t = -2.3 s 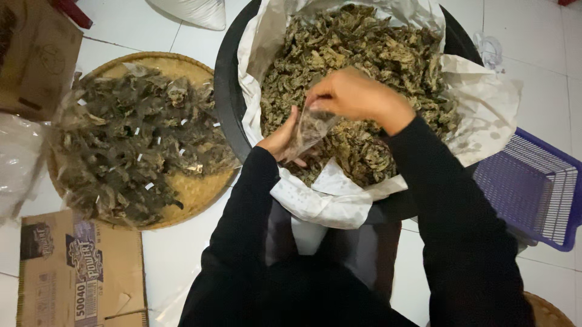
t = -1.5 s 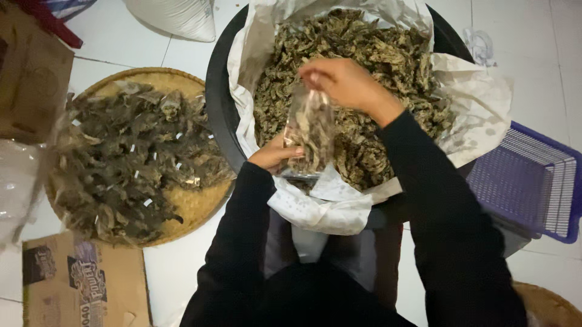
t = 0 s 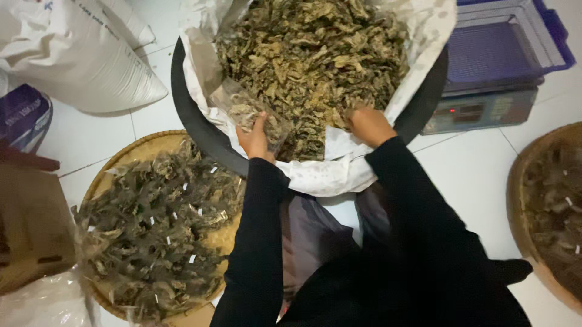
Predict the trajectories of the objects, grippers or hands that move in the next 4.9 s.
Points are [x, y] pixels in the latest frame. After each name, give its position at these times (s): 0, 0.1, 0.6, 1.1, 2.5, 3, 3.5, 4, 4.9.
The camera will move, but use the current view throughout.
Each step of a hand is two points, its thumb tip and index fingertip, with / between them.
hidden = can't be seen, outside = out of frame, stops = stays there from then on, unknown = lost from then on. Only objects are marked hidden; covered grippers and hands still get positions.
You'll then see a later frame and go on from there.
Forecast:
clear plastic bag of leaf chips: [250, 114] [248, 112] [250, 116] [256, 121] [278, 93] [323, 96] [326, 107] [329, 99] outside
left hand: [263, 114]/[236, 125] [263, 111]/[236, 121] [264, 113]/[238, 117] [273, 123]/[256, 124] [291, 108]/[269, 92] [323, 119]/[311, 96] [327, 122]/[319, 103] [322, 124]/[309, 98] [288, 97]/[283, 92]
right hand: [343, 119]/[347, 117] [343, 122]/[347, 119] [341, 146]/[342, 139] [342, 152]/[340, 148] [334, 58]/[325, 52] [348, 44]/[343, 44] [335, 74]/[328, 74] [355, 62]/[344, 53] outside

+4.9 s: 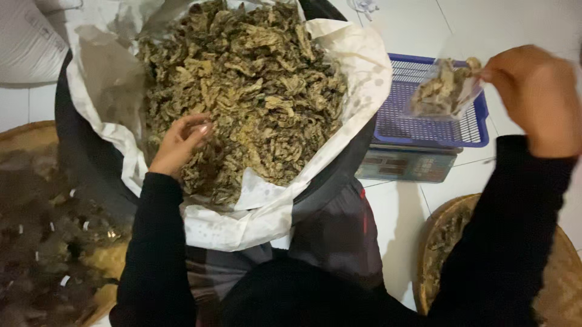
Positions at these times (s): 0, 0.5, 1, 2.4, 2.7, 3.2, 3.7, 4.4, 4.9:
clear plastic bag of leaf chips: [443, 89] [426, 127] [424, 127] [424, 127] [424, 127] [428, 126] [424, 127] [424, 126] [442, 135]
left hand: [204, 128]/[204, 119] [197, 132]/[196, 122] [200, 135]/[197, 125] [180, 118]/[178, 116] [181, 119]/[178, 117] [183, 124]/[179, 120] [185, 127]/[179, 123] [92, 276]/[86, 278] [174, 294]/[171, 295]
right hand: [484, 73]/[489, 72] [454, 139]/[452, 134] [525, 151]/[524, 136] [282, 140]/[271, 133] [280, 134]/[275, 121] [449, 136]/[471, 121] [467, 142]/[481, 133] [464, 136]/[475, 133] [483, 130]/[482, 130]

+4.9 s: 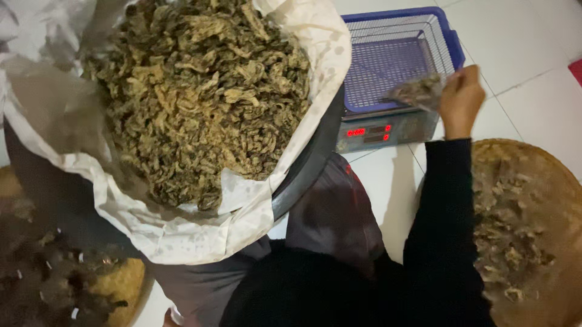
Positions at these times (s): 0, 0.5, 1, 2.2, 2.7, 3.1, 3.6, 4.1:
clear plastic bag of leaf chips: [419, 93] [534, 154] hidden hidden hidden hidden hidden hidden
empty clear plastic bag with white label: hidden hidden hidden [211, 144] [203, 150] [199, 141] [199, 122] [204, 98]
right hand: [460, 78]/[459, 78] [578, 146]/[569, 152] [525, 180]/[525, 184] [194, 89]/[197, 83] [191, 123]/[194, 115] [187, 117]/[185, 113] [204, 126]/[197, 120] [227, 103]/[217, 93]

